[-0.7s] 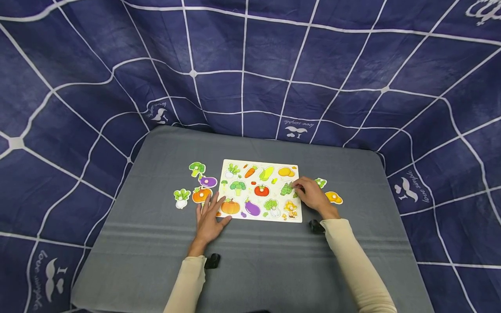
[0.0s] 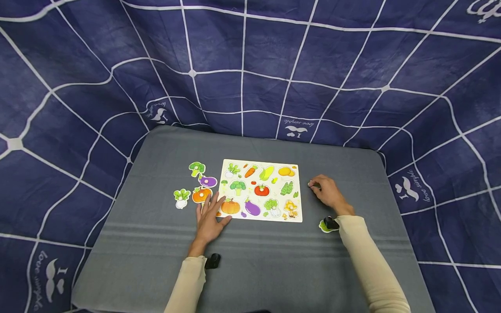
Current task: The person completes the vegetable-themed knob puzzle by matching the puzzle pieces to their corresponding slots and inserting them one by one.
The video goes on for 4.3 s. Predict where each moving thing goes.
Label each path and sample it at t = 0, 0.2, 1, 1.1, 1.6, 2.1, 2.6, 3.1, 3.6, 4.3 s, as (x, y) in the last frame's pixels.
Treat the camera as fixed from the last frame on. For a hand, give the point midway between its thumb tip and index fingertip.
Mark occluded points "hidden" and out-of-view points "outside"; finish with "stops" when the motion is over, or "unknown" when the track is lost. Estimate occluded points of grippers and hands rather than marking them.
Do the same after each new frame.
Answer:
green pea pod puzzle piece: (316, 184) (316, 184) (316, 184) (317, 183) (316, 184) (315, 182) (312, 181) (302, 183) (293, 184) (287, 188)
right hand: (310, 188) (313, 188) (318, 185) (318, 184) (318, 184) (316, 183) (312, 181) (302, 184) (293, 184) (284, 190)

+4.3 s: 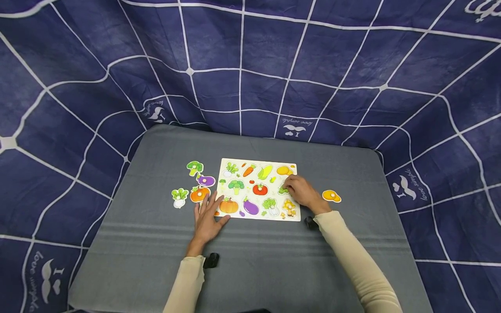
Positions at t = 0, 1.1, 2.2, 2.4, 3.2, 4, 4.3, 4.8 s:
orange-brown potato puzzle piece: (331, 197) (331, 197) (331, 197) (331, 197) (331, 195) (331, 195) (330, 191) (325, 185)
right hand: (283, 189) (287, 187) (324, 196) (329, 197) (333, 198) (332, 196) (331, 192) (324, 187)

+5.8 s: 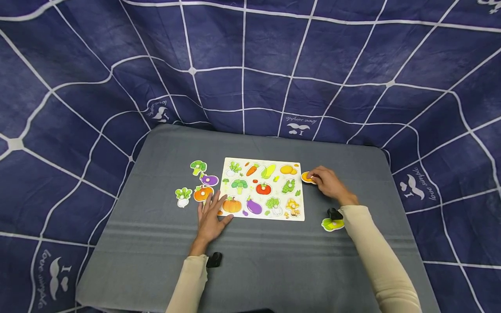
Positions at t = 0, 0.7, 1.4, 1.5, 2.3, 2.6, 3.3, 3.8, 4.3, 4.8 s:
orange-brown potato puzzle piece: (311, 177) (297, 172) (289, 169) stops
right hand: (310, 178) (296, 171) (287, 169) (287, 169) (286, 170) (285, 170) (285, 169) (289, 169) (293, 175) (297, 180)

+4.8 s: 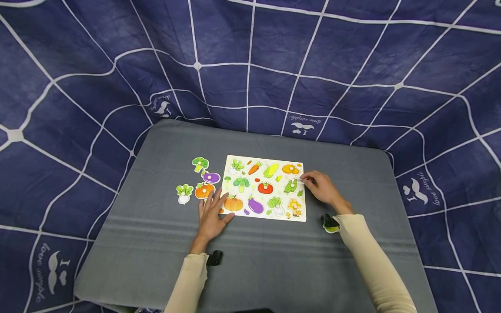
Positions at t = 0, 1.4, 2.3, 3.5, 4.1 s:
yellow corn puzzle piece: (332, 227) (332, 227) (335, 225) (333, 220) (322, 203)
right hand: (301, 181) (328, 222) (334, 230) (334, 225) (323, 207)

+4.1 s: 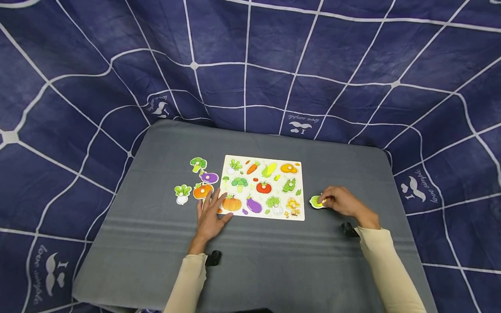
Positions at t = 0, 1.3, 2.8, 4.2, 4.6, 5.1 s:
yellow corn puzzle piece: (320, 202) (294, 179) (268, 170) stops
right hand: (321, 206) (293, 180) (265, 171) (266, 170) (270, 171) (281, 179)

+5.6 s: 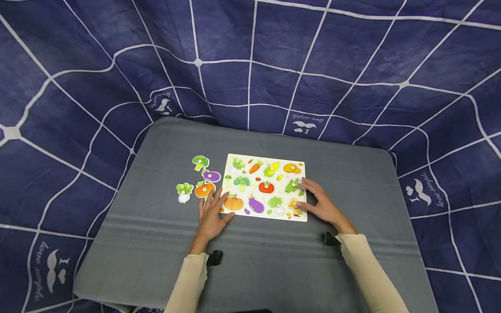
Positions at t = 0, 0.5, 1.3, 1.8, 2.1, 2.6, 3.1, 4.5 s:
left hand: (227, 205) (227, 205) (227, 205) (224, 202) (213, 196) (184, 193) (177, 196) (180, 194)
right hand: (297, 197) (303, 206) (300, 210) unknown

